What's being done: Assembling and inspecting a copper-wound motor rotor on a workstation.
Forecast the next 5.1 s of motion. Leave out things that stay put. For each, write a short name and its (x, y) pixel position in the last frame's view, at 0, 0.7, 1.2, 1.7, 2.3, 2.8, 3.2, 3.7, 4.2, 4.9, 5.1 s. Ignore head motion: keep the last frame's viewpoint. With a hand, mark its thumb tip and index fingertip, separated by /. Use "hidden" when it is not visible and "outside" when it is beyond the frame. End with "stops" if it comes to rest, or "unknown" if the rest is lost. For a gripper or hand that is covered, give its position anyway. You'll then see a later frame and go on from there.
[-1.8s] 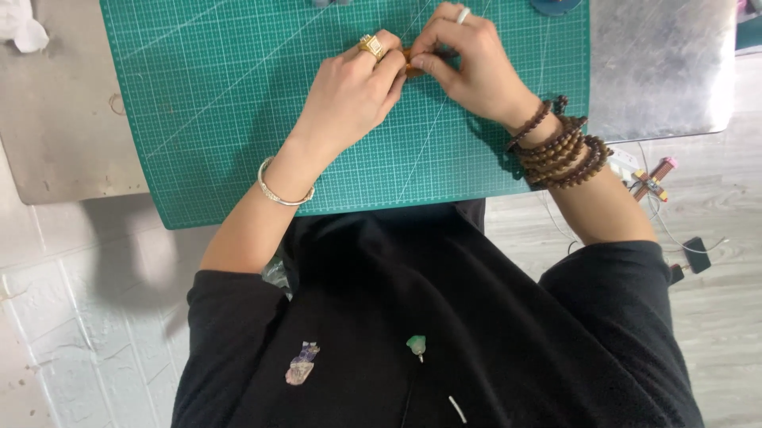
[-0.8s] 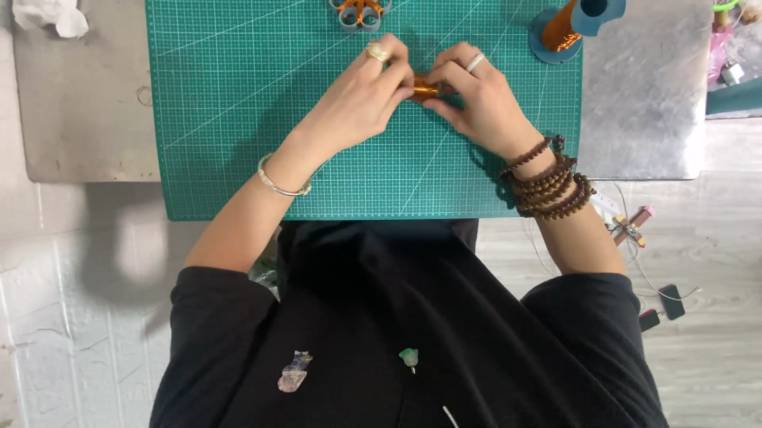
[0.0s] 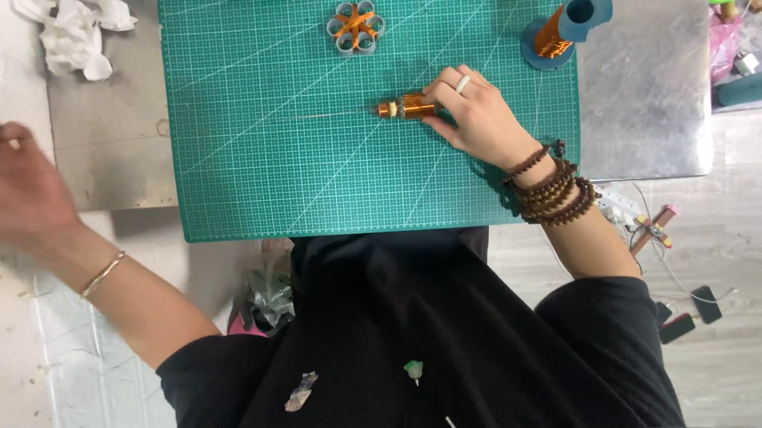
right hand: (423, 117)/(429, 102) (425, 117)/(432, 106) (426, 119)/(422, 88) (429, 120)/(421, 94) (431, 118)/(424, 95) (432, 120)/(430, 99) (432, 121)/(436, 102) (431, 120)/(442, 105) (433, 113)/(437, 109) (433, 117)/(439, 112) (434, 115)/(436, 116)

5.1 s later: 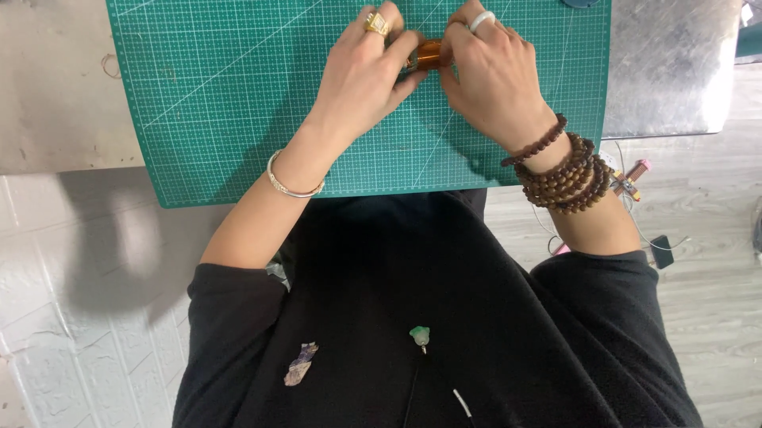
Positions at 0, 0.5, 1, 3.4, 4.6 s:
copper-wound motor rotor: (429, 53) (432, 57) (431, 60) (423, 53) (451, 53)
left hand: (424, 65)/(410, 46) (419, 70)/(418, 47) (410, 74)/(409, 56) (414, 49)/(416, 47) outside
right hand: (449, 57)/(453, 57) (449, 66)/(462, 57) (461, 55)/(467, 56) outside (454, 66)/(473, 42)

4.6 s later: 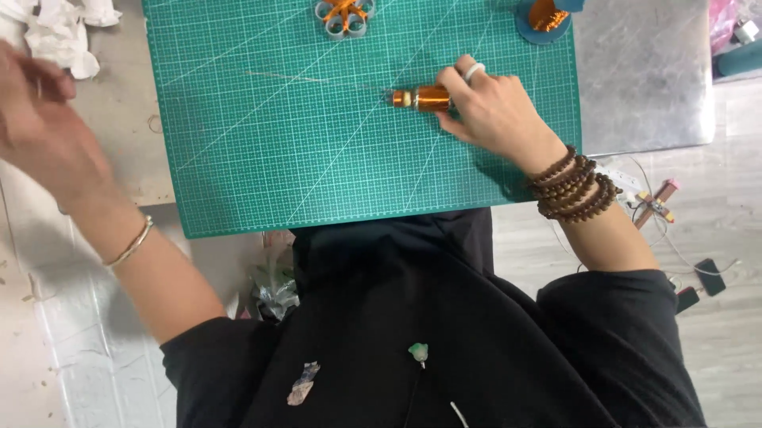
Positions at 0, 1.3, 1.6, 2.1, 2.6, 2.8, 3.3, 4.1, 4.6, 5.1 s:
copper-wound motor rotor: (433, 99) (454, 60) (451, 67) (436, 82) (466, 84) (477, 88) (520, 86) (588, 51) (453, 102) (432, 122)
thin copper wire strand: (289, 78) hidden hidden hidden (330, 67) (262, 69) (284, 91) hidden hidden (383, 207)
left hand: (14, 56)/(37, 75) (370, 83)/(366, 58) (414, 81)/(412, 75) (397, 80)/(396, 87) (249, 67)/(252, 66) (169, 66)/(165, 63) (51, 97)/(47, 88) (80, 70)/(102, 85) (418, 127)/(405, 114) (391, 125)/(383, 130)
right hand: (438, 109)/(451, 88) (423, 66)/(438, 28) (424, 77)/(430, 51) (419, 91)/(417, 75) (447, 92)/(449, 90) (461, 97)/(463, 94) (507, 99)/(517, 113) (568, 69)/(560, 65) (440, 130)/(451, 91) (441, 150)/(410, 108)

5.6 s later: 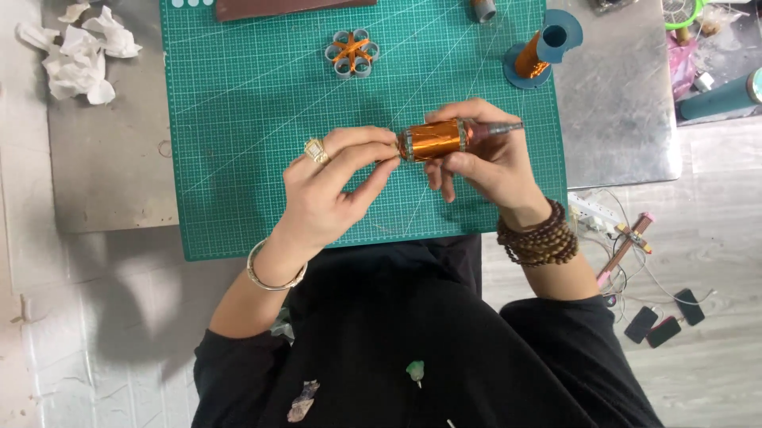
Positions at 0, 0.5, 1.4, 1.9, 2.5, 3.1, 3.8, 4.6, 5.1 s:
copper-wound motor rotor: (436, 139) (434, 151) (426, 160) (426, 164) (427, 169) (426, 174) (423, 172) (446, 129) (430, 141)
thin copper wire strand: (391, 232) (394, 247) (394, 243) (391, 244) (394, 247) (394, 248) (393, 249) hidden hidden
left hand: (393, 158)/(396, 159) (395, 173)/(397, 175) (388, 175)/(390, 176) (387, 180)/(389, 180) (389, 190)/(392, 189) (389, 196)/(391, 197) (386, 190)/(389, 191) (240, 141)/(236, 133) (420, 164)/(423, 154)
right hand: (446, 166)/(430, 117) (441, 172)/(426, 129) (436, 176)/(423, 136) (434, 179)/(421, 141) (435, 183)/(419, 146) (436, 190)/(419, 152) (434, 191)/(417, 150) (449, 140)/(451, 116) (425, 167)/(441, 130)

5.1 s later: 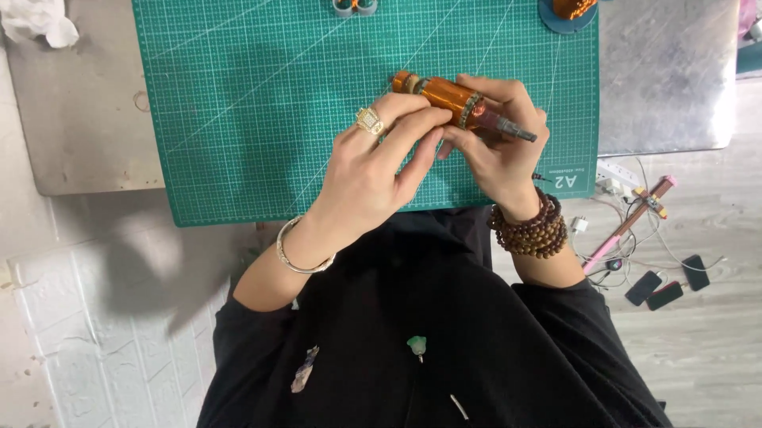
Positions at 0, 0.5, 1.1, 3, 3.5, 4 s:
copper-wound motor rotor: (450, 101) (438, 126) (442, 112) (509, 74) (511, 71) (530, 77)
left hand: (437, 130)/(440, 118) (430, 145)/(414, 141) (424, 136)/(421, 134) unknown
right hand: (442, 132)/(464, 86) (423, 152)/(437, 102) (427, 135)/(446, 93) (513, 73)/(506, 74) (512, 69)/(511, 70) (538, 83)/(535, 65)

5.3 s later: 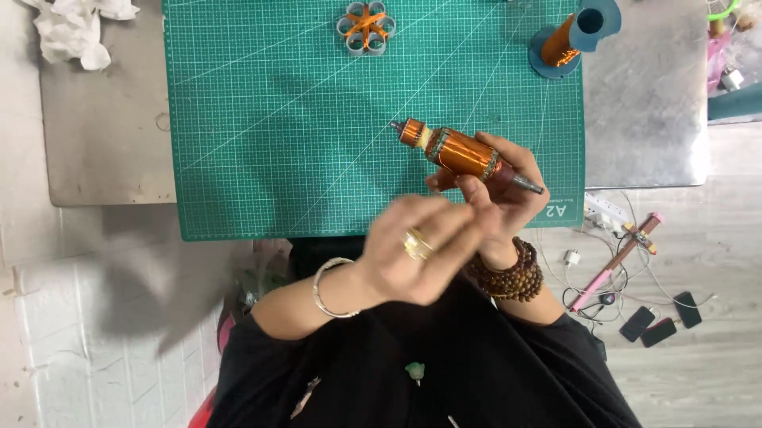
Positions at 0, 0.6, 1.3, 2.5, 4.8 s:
copper-wound motor rotor: (463, 155) (433, 151) (446, 160) (432, 171) (586, 101)
thin copper wire strand: hidden hidden (541, 356) (471, 312) hidden
left hand: (484, 222)/(486, 212) (558, 183)/(562, 192) (491, 320)/(490, 304) (410, 179)/(405, 180) unknown
right hand: (463, 176)/(484, 134) (444, 169)/(443, 142) (462, 162)/(454, 153) (440, 177)/(439, 158) (612, 96)/(588, 103)

